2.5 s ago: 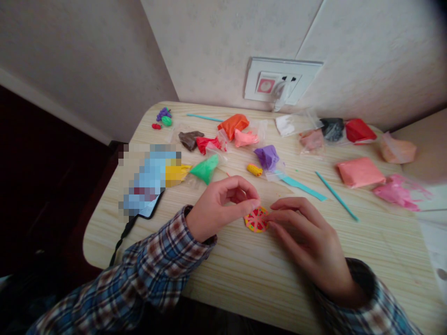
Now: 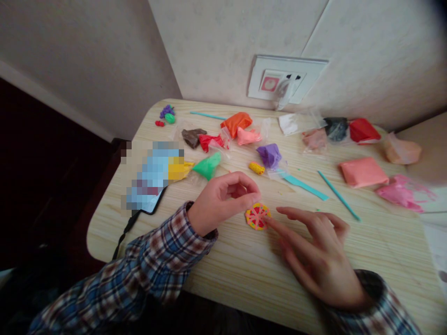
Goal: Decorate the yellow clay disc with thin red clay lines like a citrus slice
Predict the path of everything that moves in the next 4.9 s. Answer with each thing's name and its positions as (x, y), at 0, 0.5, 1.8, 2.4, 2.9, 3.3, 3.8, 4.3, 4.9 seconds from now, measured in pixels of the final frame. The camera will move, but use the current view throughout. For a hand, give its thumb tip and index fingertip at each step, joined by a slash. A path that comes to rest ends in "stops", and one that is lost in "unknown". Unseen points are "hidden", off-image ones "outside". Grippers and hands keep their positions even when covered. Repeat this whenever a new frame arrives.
left hand: (261, 199)/(256, 198) (265, 200)/(255, 199) (247, 208)/(236, 197) (247, 216)/(237, 200) (255, 220)/(244, 205) (253, 204)/(250, 201) (256, 207)/(254, 207) (261, 212)/(259, 209) (255, 211)/(255, 205)
right hand: (286, 240)/(267, 222) (295, 233)/(279, 215) (306, 207)/(289, 202) (304, 210)/(289, 205) (303, 211)/(288, 207) (298, 216)/(282, 212) (295, 222)/(278, 221) (295, 226)/(278, 227) (297, 226)/(277, 222)

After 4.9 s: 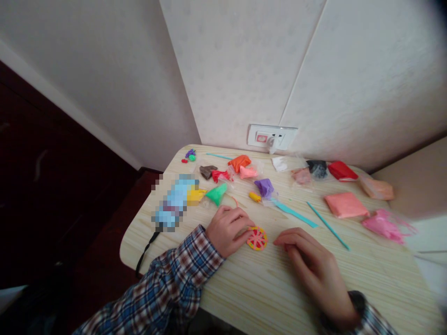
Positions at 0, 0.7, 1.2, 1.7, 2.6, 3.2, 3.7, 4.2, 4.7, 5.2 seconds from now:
bag of purple clay: (265, 187) (265, 187) (265, 187) (256, 183) (250, 189) (245, 186) (244, 190) (244, 190) (249, 193) (250, 195)
thin teal sculpting stick: (328, 225) (328, 225) (328, 225) (328, 225) (328, 225) (328, 225) (322, 217) (337, 213) (301, 190) (307, 200)
flat teal plastic knife: (295, 214) (295, 214) (295, 214) (289, 207) (276, 194) (281, 185) stops
left hand: (254, 231)/(255, 227) (233, 206)/(234, 196) (232, 204)/(233, 191) (259, 210)/(253, 178) (254, 194)/(255, 180) (250, 190)/(252, 178) (250, 190)/(249, 182) (249, 192)/(247, 184) (255, 194)/(252, 190) (254, 200)/(256, 193)
right hand: (289, 246)/(272, 242) (275, 248)/(256, 231) (281, 214)/(278, 198) (271, 192)/(270, 188) (272, 200)/(274, 194) (325, 206)/(325, 204) (328, 214)/(326, 213) (331, 207)/(333, 209) (296, 191)/(289, 192) (292, 199)/(291, 198)

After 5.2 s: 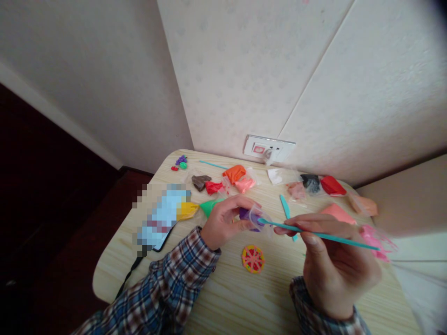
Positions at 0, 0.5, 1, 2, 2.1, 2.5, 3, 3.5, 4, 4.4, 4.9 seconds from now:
bag of purple clay: (251, 217) (253, 220) (252, 220) (254, 226) (255, 226) (256, 227) (256, 227) (256, 227) (252, 224) (246, 216) (240, 211)
thin teal sculpting stick: (318, 234) (317, 245) (318, 248) (307, 231) (314, 229) (314, 237) (315, 241) (312, 237) (296, 226) (319, 218) (322, 215)
left hand: (258, 227)/(258, 216) (257, 226)/(258, 218) (256, 230)/(257, 220) (257, 234)/(256, 226) (258, 234)/(255, 226) (257, 235)/(256, 227) (258, 234)/(255, 227) (257, 233)/(255, 226) (254, 232)/(251, 223) (263, 228)/(257, 217) (245, 211)/(248, 207)
right hand: (301, 231)/(301, 232) (299, 242)/(292, 243) (300, 244)/(290, 245) (306, 232)/(301, 233) (312, 229)/(308, 231) (303, 238)/(299, 240) (303, 243)/(297, 247) (300, 239)/(295, 240) (299, 225)/(292, 224) (323, 220)/(315, 220) (323, 214)/(317, 213)

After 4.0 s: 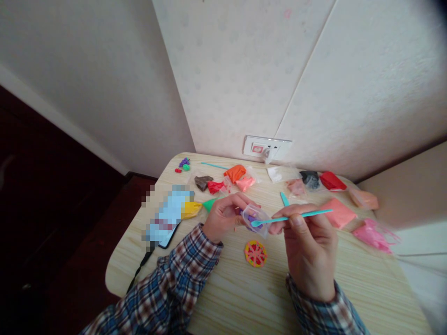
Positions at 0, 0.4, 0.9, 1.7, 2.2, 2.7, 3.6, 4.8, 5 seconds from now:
bag of purple clay: (252, 218) (246, 211) (241, 208) (268, 186) (275, 192) stops
thin teal sculpting stick: (293, 217) (315, 210) (319, 207) (343, 205) (326, 202) (305, 208) (310, 238) stops
small bit of purple clay: hidden (272, 214) (273, 209) (291, 203) (278, 203) hidden hidden hidden hidden
left hand: (253, 223)/(250, 216) (263, 221)/(257, 212) (245, 207)/(249, 203) (275, 193)/(277, 189) (281, 210)/(281, 199) (254, 210)/(249, 213) (234, 224)/(232, 231) (257, 248)/(255, 247) (258, 253)/(255, 251)
right hand: (293, 214)/(287, 214) (316, 209)/(309, 209) (317, 203)/(311, 203) (343, 199)/(338, 200) (325, 199)/(317, 201) (300, 202)/(294, 206) (307, 240)/(289, 223) (275, 255)/(270, 248) (270, 260)/(263, 253)

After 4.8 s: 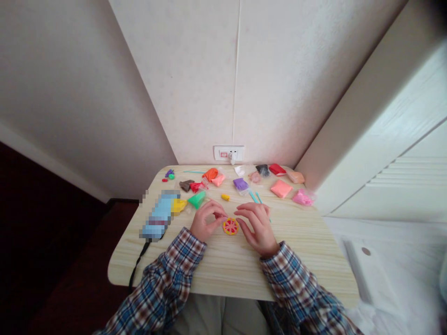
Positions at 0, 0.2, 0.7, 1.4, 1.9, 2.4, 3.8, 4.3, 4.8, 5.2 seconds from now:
small bit of purple clay: hidden hidden hidden hidden (235, 216) (234, 219) hidden hidden (234, 227) (232, 226)
left hand: (227, 217)/(227, 218) (228, 220)/(227, 221) (231, 222)/(228, 225) (233, 224)/(230, 225) (231, 219)/(229, 220) (223, 212)/(222, 213) (221, 210)/(218, 210) stops
right hand: (239, 218)/(235, 213) (236, 221)/(231, 218) (234, 224)/(229, 222) (235, 225)/(230, 225) (236, 218)/(234, 218) (238, 216)/(234, 216) (242, 217)/(244, 220) (237, 220)/(238, 225) (235, 225)/(235, 226) (232, 228)/(232, 228)

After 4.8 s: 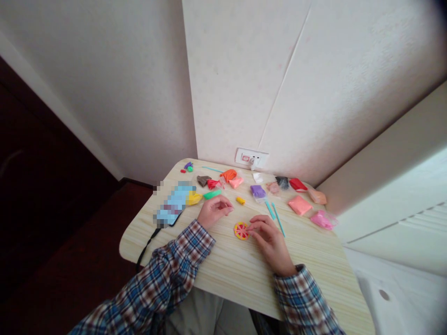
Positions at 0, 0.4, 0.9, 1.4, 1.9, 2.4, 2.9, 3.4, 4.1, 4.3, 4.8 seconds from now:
left hand: (235, 209)/(231, 207) (238, 209)/(234, 208) (240, 212)/(236, 212) (241, 214)/(237, 213) (239, 212)/(233, 211) (239, 213)/(235, 212) (242, 215)/(237, 222) (245, 221)/(240, 222) (244, 225)/(238, 225) (245, 223)/(239, 223) (238, 210)/(233, 212)
right hand: (248, 229)/(247, 230) (243, 231)/(243, 232) (246, 234)/(240, 232) (255, 242)/(239, 232) (255, 244)/(238, 233) (258, 243)/(240, 233) (247, 223)/(243, 216) (246, 223)/(243, 220) (245, 226)/(243, 225) (247, 224)/(245, 223) (260, 214)/(257, 213)

